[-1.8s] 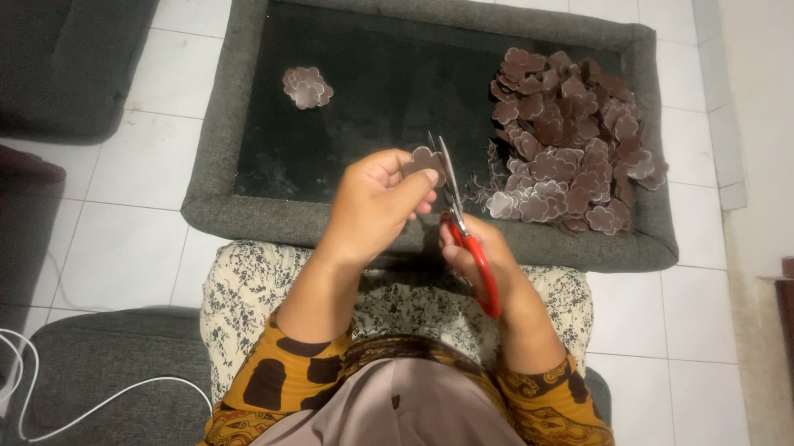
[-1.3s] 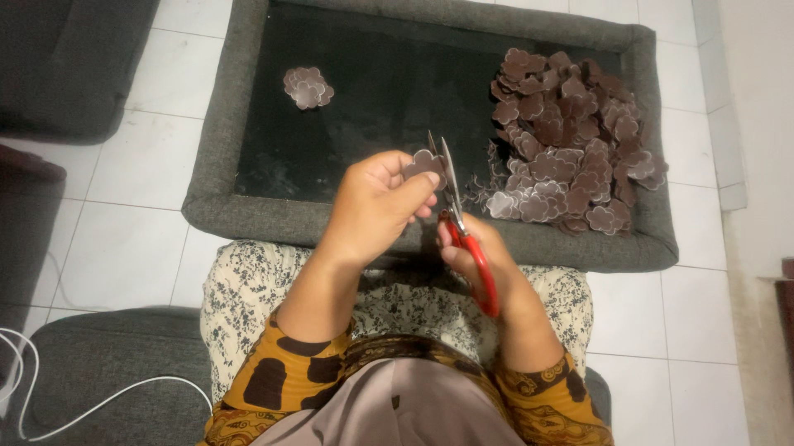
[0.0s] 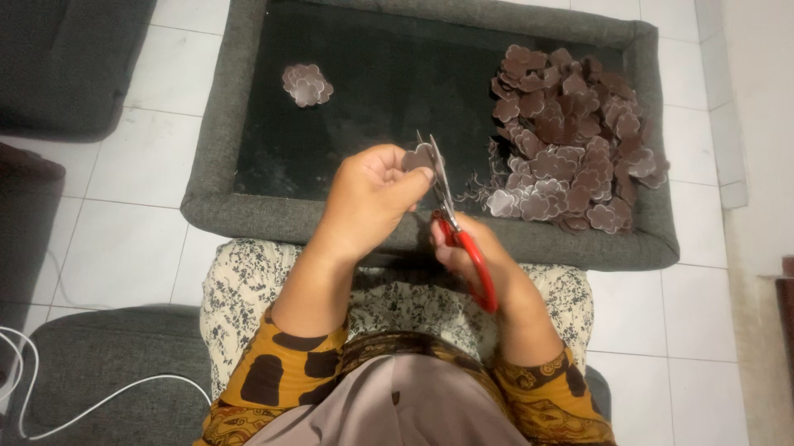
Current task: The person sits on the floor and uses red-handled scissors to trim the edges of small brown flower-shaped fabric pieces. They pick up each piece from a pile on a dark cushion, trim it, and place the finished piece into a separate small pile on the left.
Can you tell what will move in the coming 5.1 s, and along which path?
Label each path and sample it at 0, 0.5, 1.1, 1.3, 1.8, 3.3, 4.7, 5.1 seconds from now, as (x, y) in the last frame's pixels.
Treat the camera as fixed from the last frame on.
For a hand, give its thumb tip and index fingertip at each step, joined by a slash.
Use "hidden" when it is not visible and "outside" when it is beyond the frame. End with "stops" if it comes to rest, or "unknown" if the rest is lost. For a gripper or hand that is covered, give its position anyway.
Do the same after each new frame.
red-handled scissors: (454, 224) (455, 226) (454, 222) (458, 223) (461, 224) (468, 215) (484, 199) (501, 189)
brown flower-shaped fabric piece: (421, 162) (422, 164) (426, 164) (429, 168) (433, 174) (453, 176) (402, 160) (386, 155)
left hand: (427, 173)/(429, 175) (426, 171)/(428, 174) (430, 172)/(430, 170) (431, 171)/(431, 167) (438, 176)/(439, 172) (453, 175)/(451, 169) (377, 152)/(408, 137) (366, 152)/(392, 136)
right hand: (441, 257)/(442, 246) (444, 251)/(447, 248) (442, 255)/(444, 244) (440, 254)/(442, 244) (445, 258)/(441, 244) (450, 241)/(452, 233) (469, 216)/(463, 220) (498, 197)/(489, 214)

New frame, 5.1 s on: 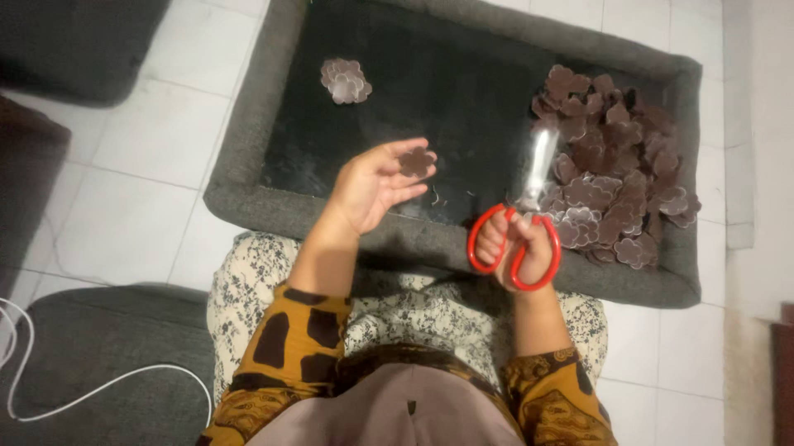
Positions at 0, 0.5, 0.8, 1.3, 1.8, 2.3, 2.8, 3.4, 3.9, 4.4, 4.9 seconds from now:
red-handled scissors: (525, 209) (537, 208) (535, 208) (540, 207) (537, 206) (523, 204) (513, 212) (638, 242) (622, 225) (620, 132) (632, 167)
brown flower-shaped fabric piece: (416, 162) (401, 140) (386, 143) (379, 161) (396, 170) (370, 135) (340, 96) stops
brown flower-shaped fabric piece: hidden hidden hidden hidden hidden hidden hidden hidden hidden (513, 121) (511, 147)
left hand: (394, 156)/(421, 142) (406, 145)/(400, 134) (379, 145)/(388, 142) (379, 139)/(432, 125) (398, 146)/(403, 153) (366, 84)/(333, 41) (429, 175)/(396, 121) (536, 204)/(535, 160) (548, 180)/(545, 168) (491, 124)/(496, 111) (485, 167)/(491, 169)
right hand: (521, 217)/(509, 233) (536, 216)/(526, 227) (536, 216)/(524, 227) (540, 215)/(528, 225) (537, 215)/(525, 224) (521, 214)/(510, 222) (514, 220)/(499, 233) (643, 262)/(612, 267) (618, 244)/(595, 247) (551, 148)/(563, 147) (560, 162)/(549, 167)

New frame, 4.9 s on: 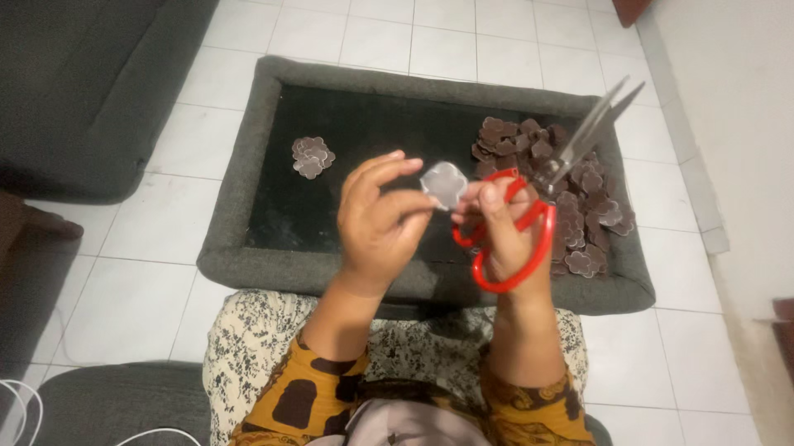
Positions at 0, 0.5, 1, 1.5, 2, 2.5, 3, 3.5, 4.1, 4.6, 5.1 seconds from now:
red-handled scissors: (542, 187) (547, 201) (543, 201) (524, 207) (544, 206) (547, 212) (482, 236) (443, 258) stops
brown flower-shaped fabric piece: (443, 185) (451, 202) (447, 204) (460, 205) (451, 217) (456, 214) (432, 196) (421, 190) (423, 196) stops
left hand: (426, 203)/(427, 204) (402, 189)/(392, 170) (411, 214)/(404, 179) (454, 226)/(452, 187) (434, 217)/(450, 190) (447, 221)/(451, 219) (420, 203)/(424, 195) (413, 197)/(412, 198) (416, 203)/(415, 203) stops
right hand: (486, 191)/(480, 196) (476, 210)/(498, 212) (472, 212)/(493, 212) (463, 219)/(480, 220) (480, 220)/(497, 217) (477, 221)/(497, 221) (438, 264)/(445, 260) (416, 291)/(414, 271) (424, 281)/(417, 271) (440, 277)/(420, 276) (441, 277)/(426, 284)

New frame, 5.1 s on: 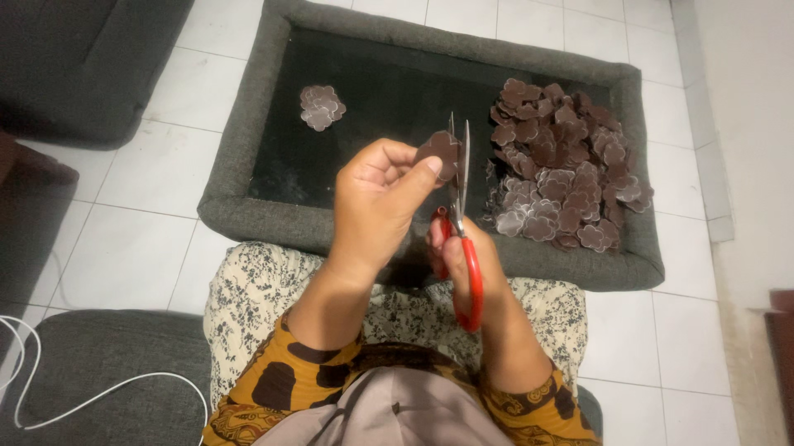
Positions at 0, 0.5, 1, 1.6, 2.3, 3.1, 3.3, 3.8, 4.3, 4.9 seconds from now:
brown flower-shaped fabric piece: (439, 156) (438, 159) (429, 163) (425, 168) (427, 172) (433, 171) (434, 170) (439, 167) (437, 177) (444, 185)
left hand: (432, 165)/(431, 162) (439, 170)/(431, 168) (431, 171)/(423, 167) (425, 173)/(418, 167) (428, 179)/(421, 172) (435, 178)/(429, 171) (434, 181)/(430, 174) (439, 176)/(433, 168) (438, 183)/(434, 177) (445, 188)/(448, 188)
right hand: (453, 239)/(434, 247) (452, 246)/(433, 243) (450, 248)/(439, 250) (440, 249)/(438, 253) (430, 248)/(435, 254) (441, 264)/(430, 248) (440, 257)/(427, 243) (458, 237)/(427, 249) (441, 248)/(427, 242) (465, 251)/(432, 236)

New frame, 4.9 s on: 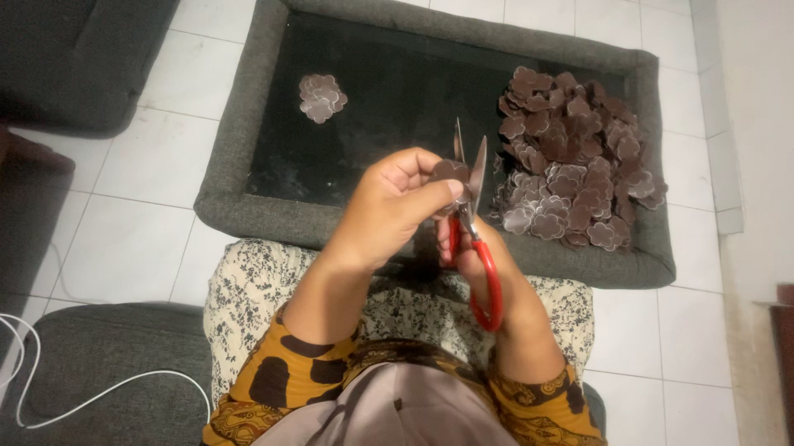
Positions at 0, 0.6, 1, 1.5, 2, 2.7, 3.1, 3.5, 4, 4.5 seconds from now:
red-handled scissors: (469, 225) (466, 225) (466, 224) (461, 224) (460, 225) (459, 227) (460, 218) (464, 211) (469, 179) (468, 170)
brown flower-shaped fabric piece: (450, 183) (450, 181) (451, 183) (447, 184) (449, 186) (442, 184) (447, 176) (457, 171) (462, 140) (456, 132)
left hand: (452, 187)/(455, 187) (449, 176)/(453, 169) (452, 179)/(452, 176) (449, 179)/(449, 173) (447, 181)/(449, 181) (442, 183)/(443, 176) (448, 174)/(446, 170) (453, 167)/(445, 170) (462, 134)/(451, 139) (454, 123)/(446, 132)
right hand: (471, 253)/(436, 234) (460, 255)/(440, 227) (454, 240)/(433, 217) (468, 253)/(428, 225) (467, 250)/(421, 230) (463, 257)/(430, 233) (464, 242)/(436, 232) (456, 226)/(435, 220) (470, 192)/(439, 197) (462, 179)/(442, 192)

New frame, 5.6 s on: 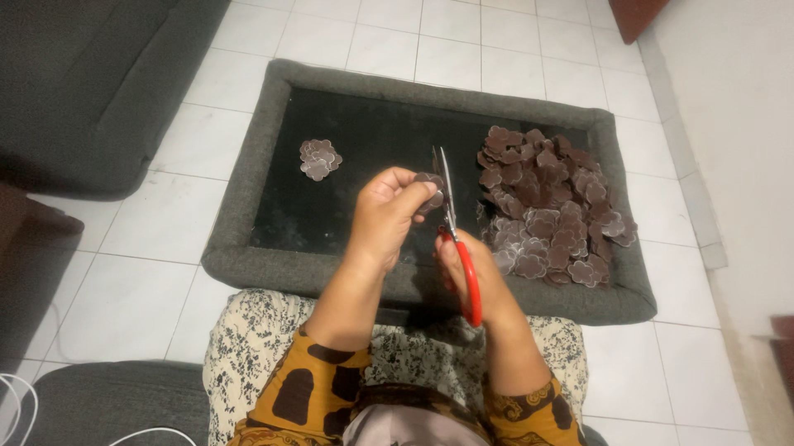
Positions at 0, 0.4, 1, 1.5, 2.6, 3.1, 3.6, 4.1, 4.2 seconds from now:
right hand: (446, 242)/(437, 257) (447, 243)/(437, 258) (442, 246)/(437, 263) (445, 246)/(437, 263) (447, 251)/(434, 265) (442, 256)/(431, 265) (440, 250)/(429, 262) (441, 252)/(431, 263) (439, 257)/(430, 266)

